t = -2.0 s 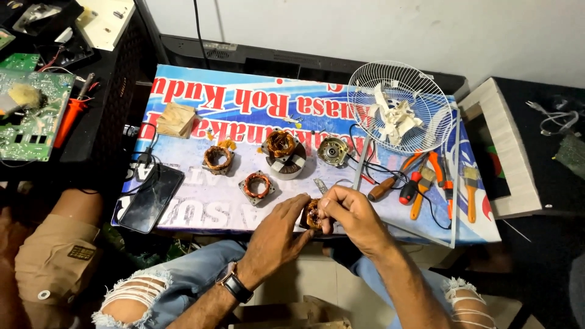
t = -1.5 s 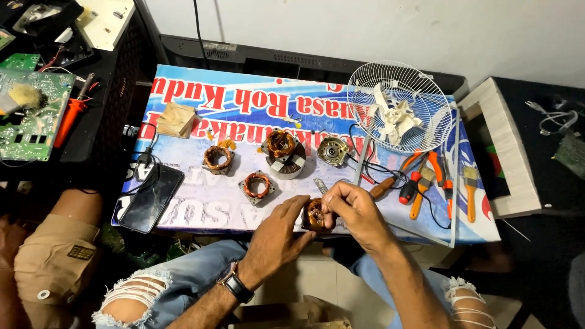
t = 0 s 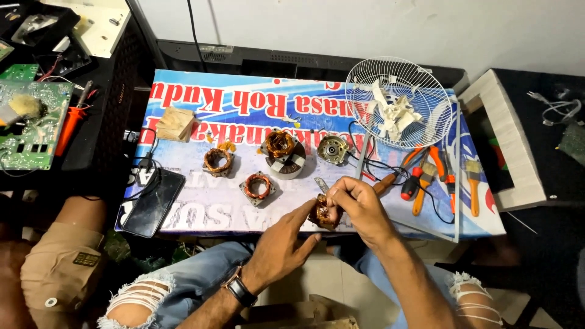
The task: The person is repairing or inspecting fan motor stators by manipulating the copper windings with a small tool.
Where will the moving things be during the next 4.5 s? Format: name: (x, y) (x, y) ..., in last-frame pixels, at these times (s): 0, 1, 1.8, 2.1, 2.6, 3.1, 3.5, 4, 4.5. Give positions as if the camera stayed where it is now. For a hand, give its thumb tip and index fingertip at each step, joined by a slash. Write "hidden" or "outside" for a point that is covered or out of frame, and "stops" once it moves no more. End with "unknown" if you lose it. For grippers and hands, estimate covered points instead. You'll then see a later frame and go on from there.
small square stator with copper windings: (324, 212) (313, 207) (318, 202) (316, 207) (305, 204) (308, 199) stops
left hand: (322, 236)/(315, 198) (313, 228)/(303, 191) (329, 290)/(336, 248) (315, 285)/(314, 261) (305, 287)/(297, 267) (301, 281)/(294, 264) (297, 263)/(286, 270) (298, 269)/(301, 243) (322, 212)/(321, 200)
right hand: (328, 192)/(330, 203) (320, 199)/(323, 210) (326, 192)/(328, 201) (320, 195)/(322, 203) (310, 198)/(308, 207) (325, 189)/(327, 196) (343, 210)/(345, 210) (333, 202)/(337, 197) (333, 195)/(336, 196)

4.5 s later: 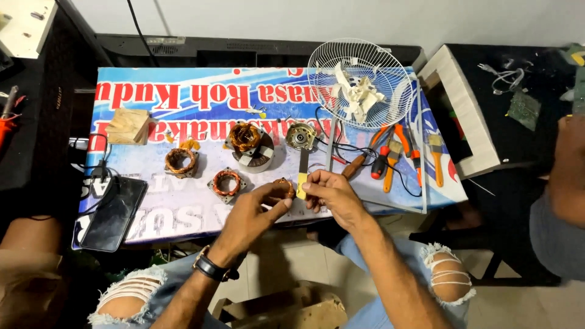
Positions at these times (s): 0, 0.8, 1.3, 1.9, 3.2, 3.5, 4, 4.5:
cutter blade with yellow taped handle: (303, 174) (306, 177) (302, 180) (305, 179) (304, 183) (310, 190) (299, 186) (301, 184)
left hand: (292, 202)/(290, 189) (294, 194)/(293, 204) (295, 205)/(294, 205) (298, 193)/(297, 216) (298, 201)/(295, 215) (300, 220)/(311, 231) (302, 222)/(300, 227) (305, 223)/(308, 220)
right hand: (303, 183)/(306, 184) (304, 184)/(304, 186) (305, 186)/(295, 182) (299, 186)/(295, 186) (293, 187)/(283, 182) (310, 200)/(296, 198) (303, 200)/(284, 189) (300, 200)/(291, 189)

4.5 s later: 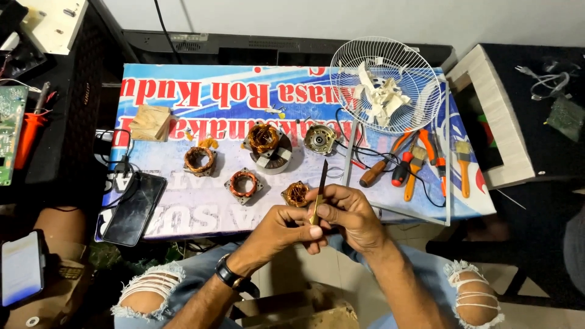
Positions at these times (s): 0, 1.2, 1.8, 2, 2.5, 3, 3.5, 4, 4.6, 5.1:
cutter blade with yellow taped handle: (320, 192) (315, 191) (309, 200) (309, 202) (308, 203) (314, 203) (323, 210) (323, 215) (332, 184) (328, 197)
left hand: (323, 233)/(326, 230) (307, 204)/(303, 200) (302, 204)/(301, 202) (302, 204)/(300, 200) (301, 196)/(300, 197) (301, 201)/(299, 205) (306, 204)/(305, 205) (308, 209)/(308, 214) (300, 213)/(304, 178) (308, 196)/(293, 172)
right hand: (318, 209)/(309, 197) (309, 200)/(312, 203) (315, 200)/(309, 206) (314, 203)/(311, 210) (309, 204)/(308, 212) (308, 207)/(308, 205) (303, 211)/(313, 214) (301, 213)/(313, 222) (332, 187)/(326, 183) (332, 201)/(327, 196)

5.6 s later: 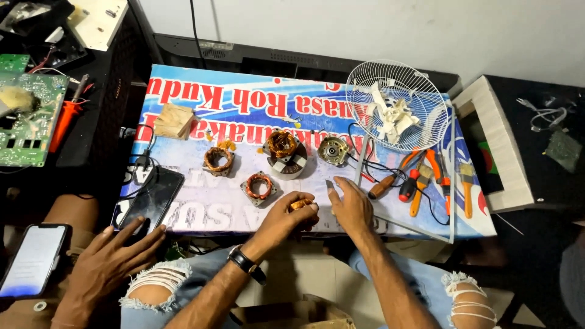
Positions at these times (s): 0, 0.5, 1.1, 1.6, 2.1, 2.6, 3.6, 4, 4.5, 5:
small square stator with copper windings: (301, 209) (314, 216) (330, 212) (302, 209) (299, 213) (299, 216) (302, 219) (300, 218) (300, 215) (324, 225)
thin white needle-like tool: hidden (325, 201) (351, 184) (345, 210) (347, 216) (341, 211) hidden hidden (332, 221) (327, 206)
left hand: (317, 207)/(313, 199) (327, 222)/(322, 209) (327, 193)/(332, 195) (294, 174)/(319, 199) (283, 177)/(316, 189) (290, 181)/(327, 195) (294, 187)/(317, 194) (293, 186)/(317, 192) (288, 183)/(315, 192) (320, 185)/(324, 196)
right hand: (330, 191)/(331, 180) (321, 192)/(316, 192) (354, 184)/(350, 190) (336, 212)/(330, 218) (336, 220)/(330, 226) (332, 214)/(324, 214) (313, 224)/(315, 226) (315, 224)/(316, 226) (323, 226)/(322, 221) (330, 211)/(328, 209)

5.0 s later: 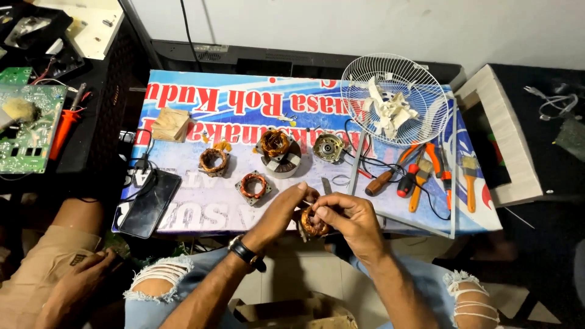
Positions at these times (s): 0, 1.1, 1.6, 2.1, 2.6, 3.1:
small square stator with copper windings: (313, 224) (315, 214) (308, 213) (300, 201) stops
large stator with bulky copper windings: (275, 143) (267, 155) (273, 168) (280, 172) (290, 179) (288, 168)
thin white needle-like tool: (313, 205) (323, 198) hidden hidden hidden hidden
left hand: (307, 184)/(314, 195) (262, 153)/(268, 148) (268, 170)/(272, 164) (271, 177)/(279, 173) (281, 184)/(295, 181) (282, 175)/(294, 173)
right hand: (315, 210)/(313, 208) (317, 197)/(314, 194) (307, 195)/(307, 191) (306, 193)/(305, 189) (327, 181)/(329, 162) (332, 190)/(326, 196)

